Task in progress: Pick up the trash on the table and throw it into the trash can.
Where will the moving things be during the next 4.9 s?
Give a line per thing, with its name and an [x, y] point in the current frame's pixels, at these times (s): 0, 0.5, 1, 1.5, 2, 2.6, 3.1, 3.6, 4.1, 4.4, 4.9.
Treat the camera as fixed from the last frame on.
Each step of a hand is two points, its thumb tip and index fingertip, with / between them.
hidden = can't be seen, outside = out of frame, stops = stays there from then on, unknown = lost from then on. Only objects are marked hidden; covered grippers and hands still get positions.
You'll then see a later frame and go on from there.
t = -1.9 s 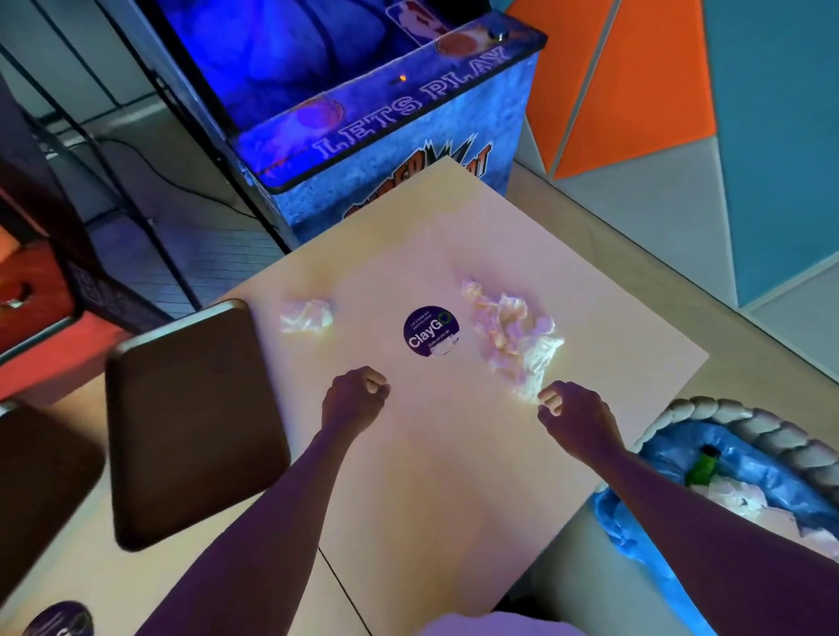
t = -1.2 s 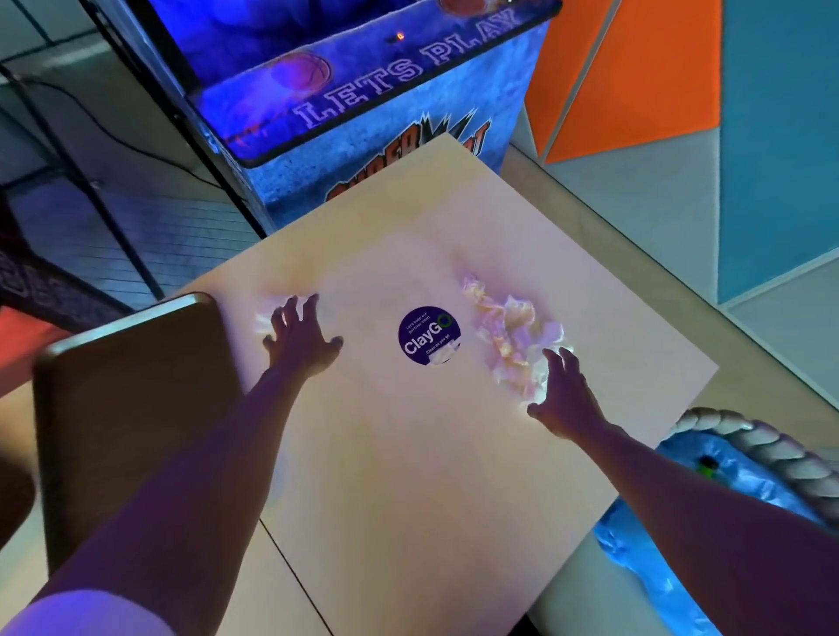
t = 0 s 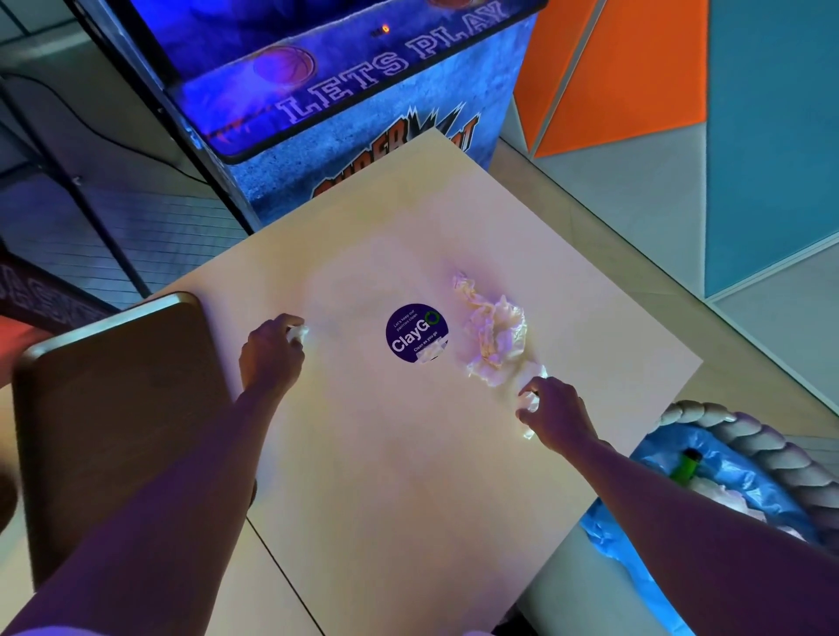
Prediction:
small crumpled white tissue: [296, 334] [351, 366] [468, 417] [623, 496] [725, 547] [769, 519] [763, 528] [763, 528] hidden hidden hidden
crumpled white napkin: [531, 397] [557, 421] [623, 475] [730, 560] [807, 615] [810, 582] [782, 554] [782, 554] [782, 554] [782, 554] hidden
left hand: [295, 342]/[301, 324] [351, 369]/[359, 355] [465, 425]/[472, 407] [634, 512]/[642, 490] [780, 571]/[778, 541] outside/[836, 518] [819, 546]/[781, 500] [802, 572]/[773, 553] [715, 533]/[695, 520] [641, 477]/[626, 470] [491, 405]/[488, 407]
right hand: [523, 412]/[524, 397] [557, 445]/[560, 430] [647, 507]/[651, 489] [785, 599]/[790, 589] outside outside outside outside [810, 596]/[798, 579] [735, 532]/[731, 518] [591, 451]/[590, 436]

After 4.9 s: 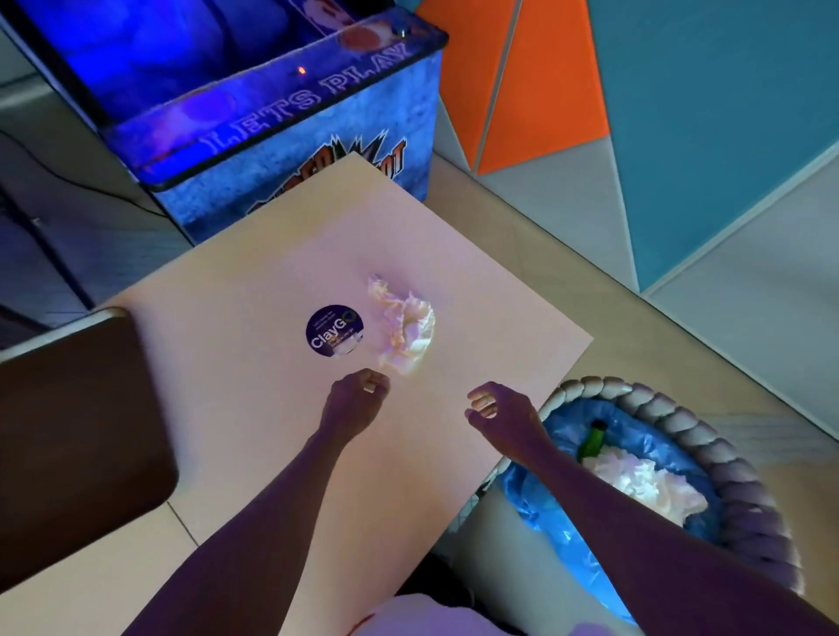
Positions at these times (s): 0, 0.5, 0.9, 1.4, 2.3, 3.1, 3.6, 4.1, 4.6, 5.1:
twisted stained tissue: [387, 302] [387, 302] [387, 302] [388, 313] [390, 365] [566, 484] [639, 497] [661, 495] [661, 495] hidden
crumpled white tissue: [413, 332] [413, 332] [411, 330] [407, 342] [451, 397] [631, 516] [702, 548] [709, 529] [709, 529] hidden
left hand: [385, 382]/[385, 385] [361, 337]/[366, 332] [375, 306]/[371, 285] [396, 332]/[394, 296] [393, 374]/[390, 355] [571, 505]/[571, 479] [647, 518]/[631, 491] [657, 520]/[628, 458] [680, 550]/[652, 516] [640, 565]/[611, 528]
right hand: [469, 414]/[470, 402] [419, 368]/[426, 349] [401, 345]/[414, 313] [398, 363]/[411, 316] [456, 401]/[458, 390] [649, 537]/[651, 526] [722, 566]/[723, 559] [713, 539]/[727, 524] [717, 559]/[714, 543] [680, 560]/[676, 545]

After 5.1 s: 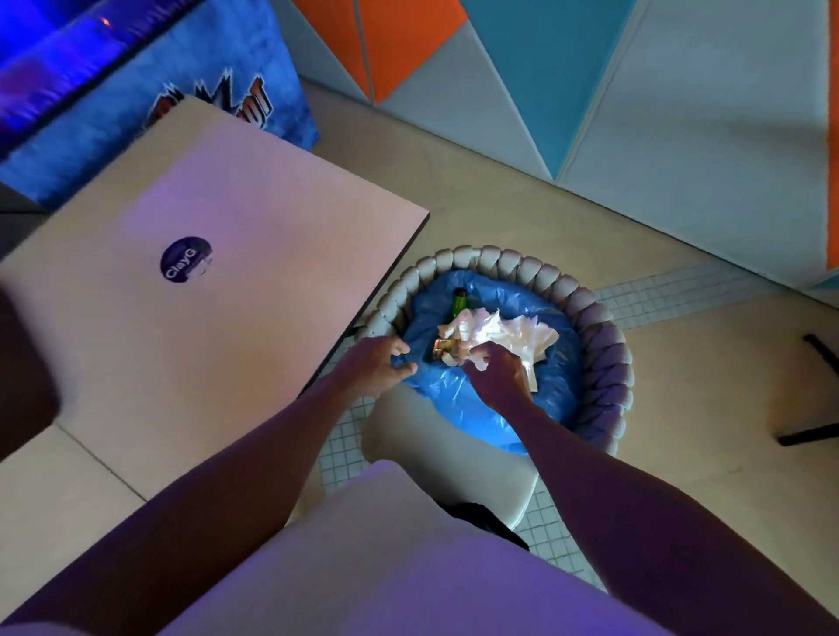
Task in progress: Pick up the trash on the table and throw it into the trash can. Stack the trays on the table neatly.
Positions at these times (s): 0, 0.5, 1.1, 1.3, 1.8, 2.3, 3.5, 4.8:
left hand: [416, 367]/[405, 350] [266, 436]/[260, 412] outside outside outside outside outside outside
right hand: [469, 362]/[474, 354] [326, 402]/[339, 386] [52, 590]/[85, 533] outside/[17, 568] outside outside outside outside

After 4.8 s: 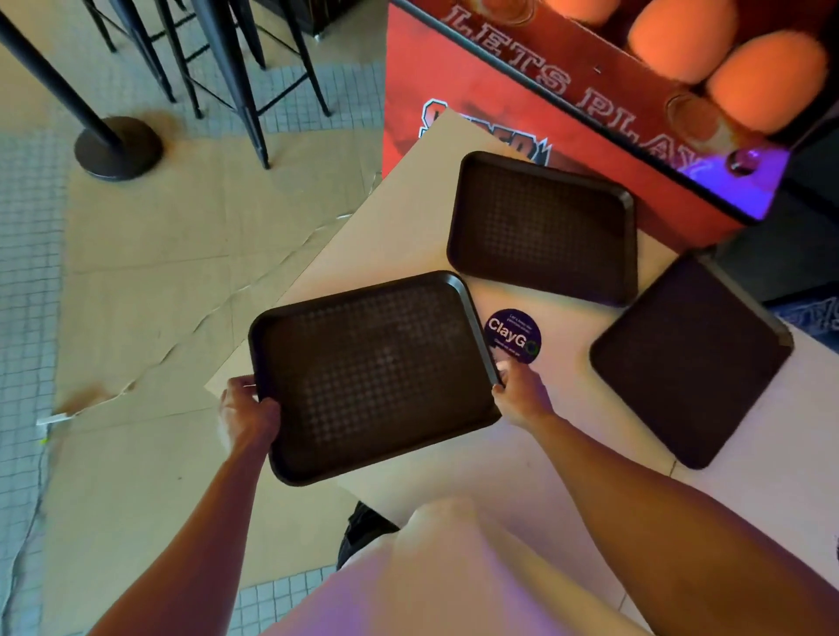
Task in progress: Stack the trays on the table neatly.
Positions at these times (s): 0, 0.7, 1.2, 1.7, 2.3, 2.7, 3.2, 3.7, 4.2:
dark textured tray: [376, 375] [480, 451] [533, 488] [545, 496] stops
left hand: [267, 405]/[258, 383] [381, 431]/[383, 410] [451, 446]/[459, 419] [468, 446]/[478, 419] [469, 457]/[472, 432] [457, 476]/[460, 446] [452, 490]/[452, 457] [459, 495]/[450, 464] [474, 470]/[458, 432]
right hand: [492, 386]/[496, 363] [595, 533]/[607, 527] [643, 615]/[656, 614] [655, 634]/[666, 631] [654, 632]/[664, 623] outside/[663, 623] outside/[664, 628] outside/[668, 632] [673, 595]/[682, 615]

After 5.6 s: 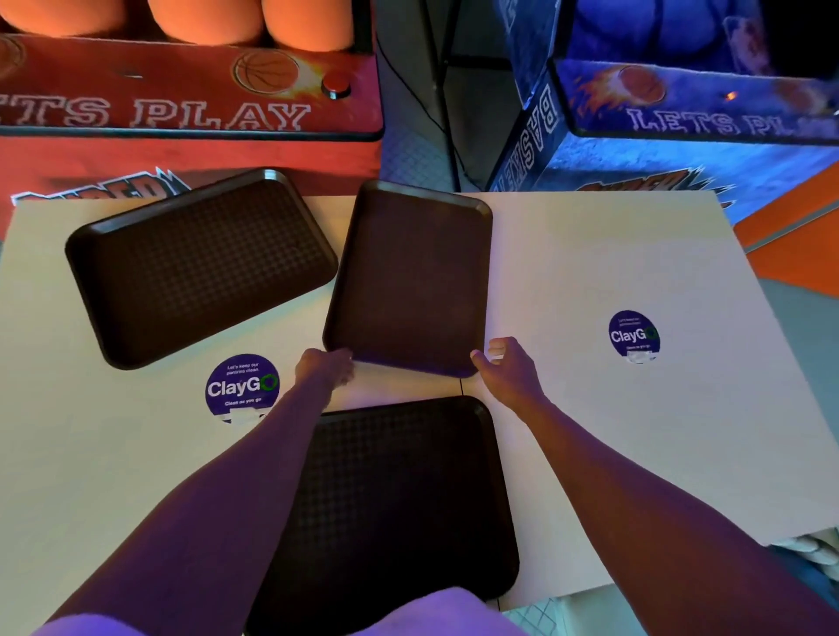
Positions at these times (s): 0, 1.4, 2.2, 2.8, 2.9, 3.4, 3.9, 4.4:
smooth brown tray: [410, 278] [385, 332] [363, 431] [384, 531] [395, 546] [396, 570] [380, 537] [380, 521]
left hand: [351, 355]/[346, 366] [268, 392]/[279, 379] [214, 407]/[217, 397] [235, 572]/[239, 507] [246, 589]/[246, 528] [248, 604]/[245, 565] [231, 573]/[233, 536] [240, 553]/[241, 508]
right hand: [474, 350]/[494, 343] [494, 302]/[517, 287] [482, 401]/[493, 394] [513, 503]/[521, 495] [523, 517]/[530, 508] [531, 550]/[532, 540] [515, 530]/[515, 512] [516, 529]/[516, 506]

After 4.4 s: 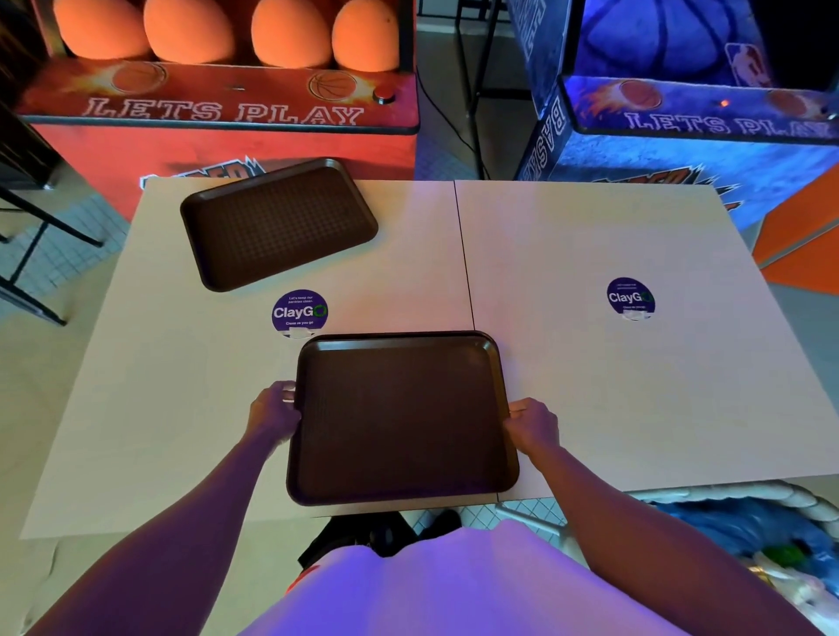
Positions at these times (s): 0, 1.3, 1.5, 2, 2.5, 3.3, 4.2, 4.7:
brown checker-textured tray: [278, 223] [278, 223] [278, 223] [278, 223] [278, 223] [273, 225] [255, 292] [262, 292]
left hand: [294, 416]/[295, 389] [298, 444]/[292, 434] [298, 430]/[289, 429] [258, 382]/[262, 380] [218, 321]/[222, 321] [218, 288]/[204, 287] [175, 355]/[166, 363] [161, 324]/[156, 323]
right hand: [511, 421]/[513, 409] [508, 440]/[516, 427] [503, 421]/[515, 410] [442, 369]/[444, 364] [371, 305]/[378, 303] [355, 281]/[361, 281] [342, 265]/[346, 264] [349, 281]/[356, 269]

